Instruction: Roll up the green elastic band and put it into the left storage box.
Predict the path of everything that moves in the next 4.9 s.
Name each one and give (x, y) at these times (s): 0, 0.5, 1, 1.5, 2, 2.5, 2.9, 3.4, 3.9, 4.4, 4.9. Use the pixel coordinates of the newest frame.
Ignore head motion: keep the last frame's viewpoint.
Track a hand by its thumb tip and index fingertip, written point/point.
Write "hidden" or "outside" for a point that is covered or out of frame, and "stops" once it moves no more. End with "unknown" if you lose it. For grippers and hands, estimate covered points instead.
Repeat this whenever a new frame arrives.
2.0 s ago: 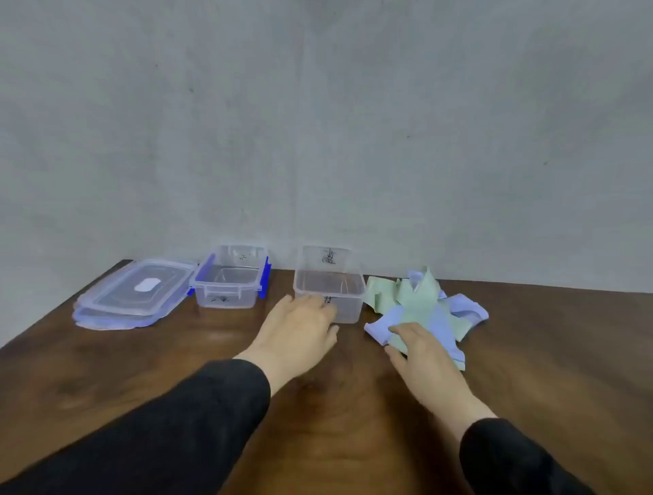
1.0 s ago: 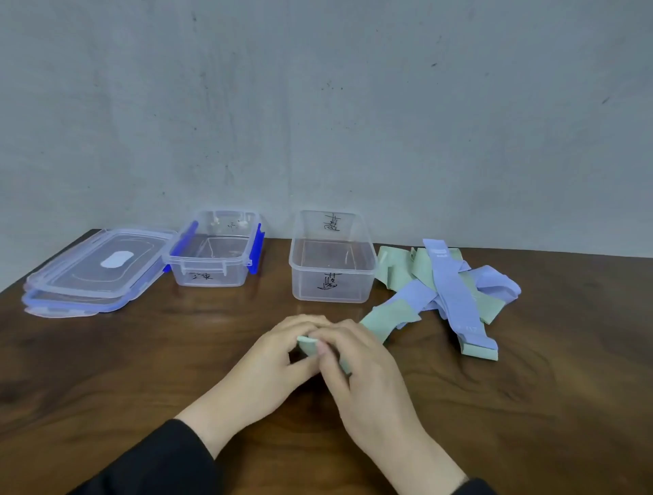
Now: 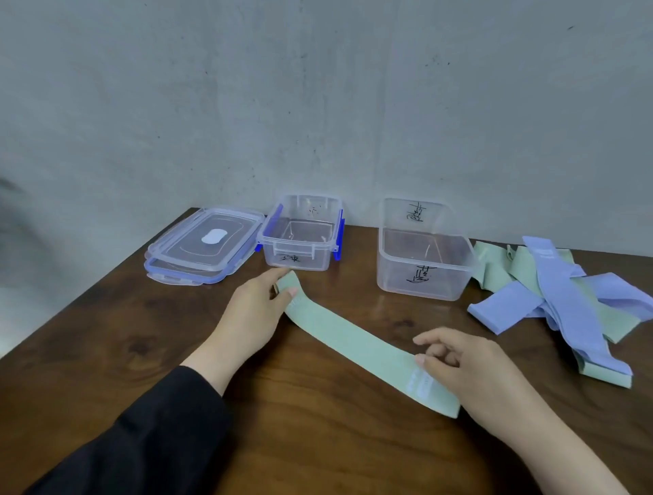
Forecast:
green elastic band: (360, 347) (372, 374) (363, 361) (361, 365) (361, 374) (363, 368) (362, 367) (362, 363) (362, 363) (363, 362) (362, 357)
left hand: (291, 288)/(289, 265) (325, 326)/(331, 299) (339, 305)/(347, 283) (357, 407)/(351, 402) (360, 475)/(351, 477) (359, 462)/(352, 468) (353, 452)/(351, 459) (360, 451)/(353, 454) (357, 440)/(354, 439) (357, 443)/(357, 429) (354, 427)/(355, 422)
right hand: (415, 361)/(412, 351) (397, 390)/(401, 388) (375, 393)/(369, 369) (376, 475)/(382, 478) (375, 478)/(376, 483) (374, 465)/(381, 475) (378, 456)/(374, 465) (375, 454)/(370, 453) (376, 438)/(364, 437) (374, 437)/(363, 429) (373, 427)/(363, 418)

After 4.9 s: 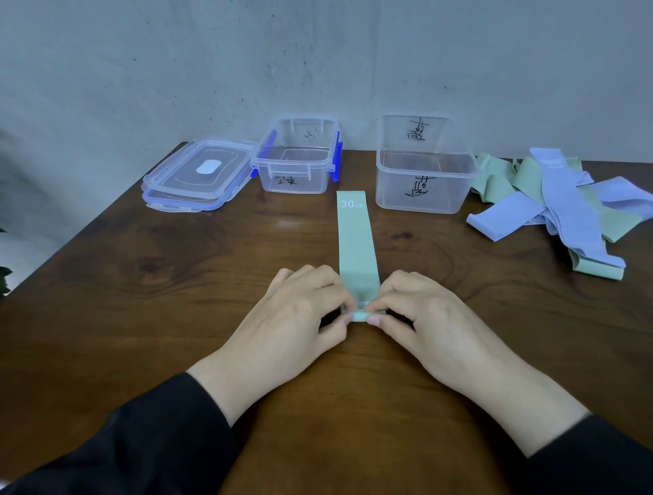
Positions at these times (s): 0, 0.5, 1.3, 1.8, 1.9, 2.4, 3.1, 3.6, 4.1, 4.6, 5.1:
green elastic band: (358, 258) (357, 257) (359, 249) (357, 246) (356, 247) (355, 244) (355, 238) stops
left hand: (352, 317)/(353, 314) (356, 315)/(354, 305) (363, 312)/(352, 297) (354, 292)/(350, 291) (355, 295)/(352, 287) (353, 293)/(352, 285) (357, 276)/(351, 274) (354, 279)/(352, 275) (353, 280)/(353, 274) (354, 273)/(352, 267) (354, 275)/(353, 266)
right hand: (369, 316)/(360, 311) (366, 317)/(361, 306) (367, 306)/(365, 303) (369, 294)/(364, 297) (365, 298)/(363, 296) (365, 294)/(362, 289) (362, 286)/(355, 273) (362, 277)/(354, 270) (362, 277)/(355, 272) (362, 277)/(358, 266) (363, 274)/(359, 265)

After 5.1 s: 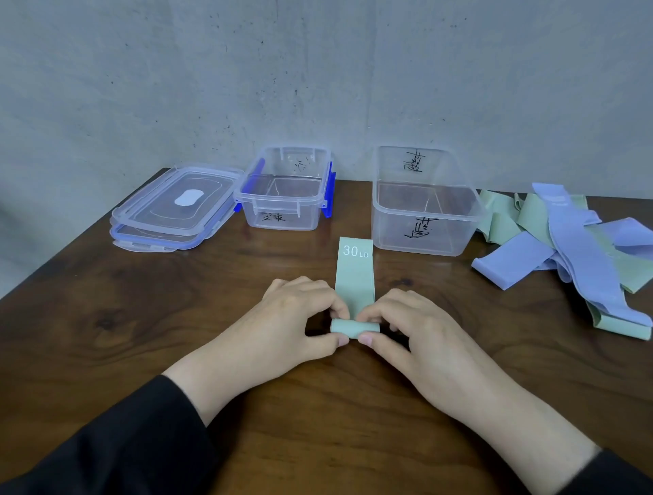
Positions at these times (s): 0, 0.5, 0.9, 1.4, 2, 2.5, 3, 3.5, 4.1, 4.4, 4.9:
green elastic band: (355, 294) (354, 294) (351, 296) (352, 292) (351, 292) (352, 291) (349, 292) (348, 283) (348, 272) (348, 267) (350, 257)
left hand: (349, 337)/(348, 325) (348, 338)/(360, 307) (350, 334)/(350, 323) (350, 324)/(349, 308) (349, 319)/(349, 309) (346, 319)/(345, 295) (346, 314)/(341, 299) (344, 297)/(344, 286) (348, 283)/(343, 263) (346, 267)/(344, 263) (351, 262)/(350, 238)
right hand: (359, 337)/(354, 325) (365, 333)/(356, 321) (364, 328)/(350, 316) (362, 324)/(356, 308) (362, 317)/(349, 301) (363, 313)/(354, 296) (358, 313)/(350, 296) (357, 299)/(350, 284) (356, 282)/(354, 264) (357, 264)/(359, 259) (352, 267)/(358, 234)

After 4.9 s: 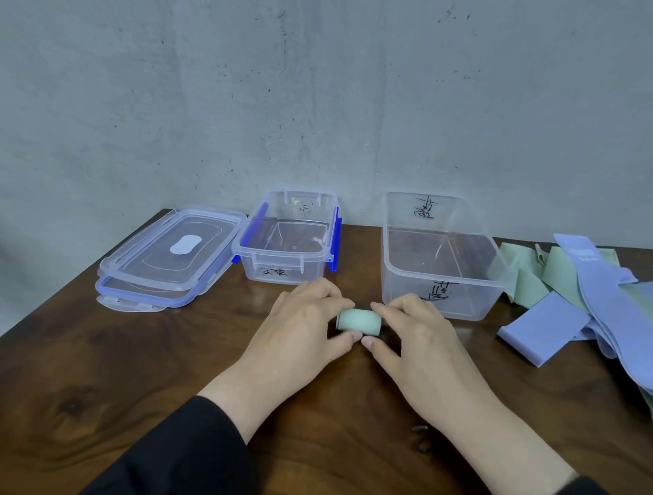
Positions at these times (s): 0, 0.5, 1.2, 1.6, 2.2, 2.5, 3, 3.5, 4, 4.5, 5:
green elastic band: (359, 322) (356, 318) (322, 384) (336, 365) (333, 332) (338, 345) (327, 311) (271, 215) (262, 245) (256, 267) (260, 266)
left hand: (361, 329)/(359, 299) (364, 326)/(366, 298) (350, 402)/(358, 374) (352, 383)/(344, 366) (328, 324)/(341, 293) (336, 330)/(335, 305) (312, 306)/(330, 292) (241, 259)/(250, 242) (252, 271)/(217, 225) stops
right hand: (361, 335)/(368, 295) (357, 327)/(351, 295) (335, 413)/(313, 369) (340, 379)/(323, 340) (336, 366)/(347, 364) (328, 394)/(335, 323) (312, 354)/(323, 295) (272, 226)/(266, 209) (262, 254)/(259, 255) (251, 252)/(249, 251) (258, 250)/(256, 246)

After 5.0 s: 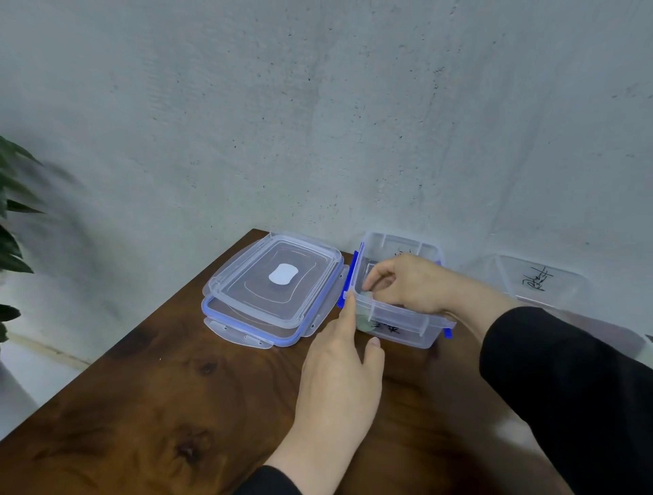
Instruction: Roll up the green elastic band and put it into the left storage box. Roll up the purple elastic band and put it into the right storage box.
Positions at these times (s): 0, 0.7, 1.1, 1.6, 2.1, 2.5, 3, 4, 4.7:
left hand: (381, 333)/(352, 274) (377, 314)/(383, 349) (491, 415)/(467, 443) outside outside/(594, 494) outside/(644, 487) (487, 449)/(479, 374) (467, 467)/(483, 419) outside
right hand: (367, 298)/(362, 292) (434, 252)/(423, 290) (529, 441)/(498, 423) outside outside outside outside outside/(516, 480) outside

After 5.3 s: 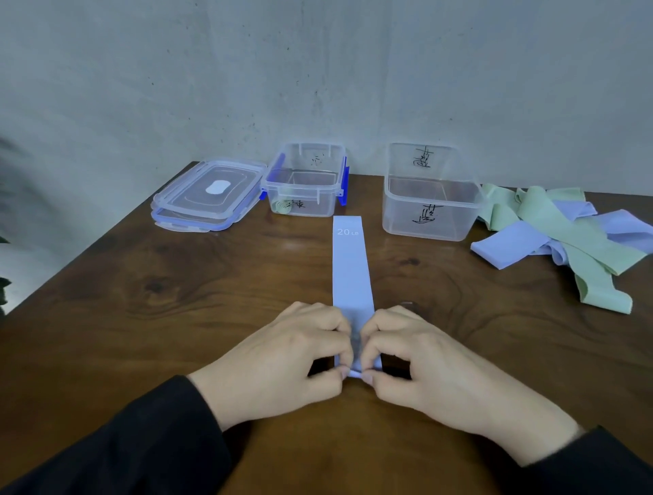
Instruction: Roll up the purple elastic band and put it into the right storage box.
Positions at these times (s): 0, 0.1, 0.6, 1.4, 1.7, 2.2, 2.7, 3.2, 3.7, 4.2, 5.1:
purple elastic band: (353, 293) (354, 295) (353, 296) (353, 290) (353, 290) (351, 288) (351, 285) (351, 282) (351, 280) (351, 278) (350, 272)
left hand: (347, 369)/(345, 375) (345, 371)/(343, 377) (348, 382)/(342, 376) (344, 359)/(340, 363) (348, 369)/(340, 361) (344, 351)/(340, 354) (346, 348)/(342, 347) (346, 345)/(343, 338) (346, 340)/(345, 326) (344, 331)/(342, 328) (345, 319)/(344, 312)
right hand: (363, 381)/(367, 383) (363, 377)/(368, 377) (363, 382)/(362, 377) (365, 358)/(365, 368) (362, 369)/(361, 365) (366, 345)/(363, 357) (361, 349)/(357, 344) (361, 336)/(357, 336) (361, 337)/(355, 328) (362, 329)/(359, 330) (359, 320)/(356, 314)

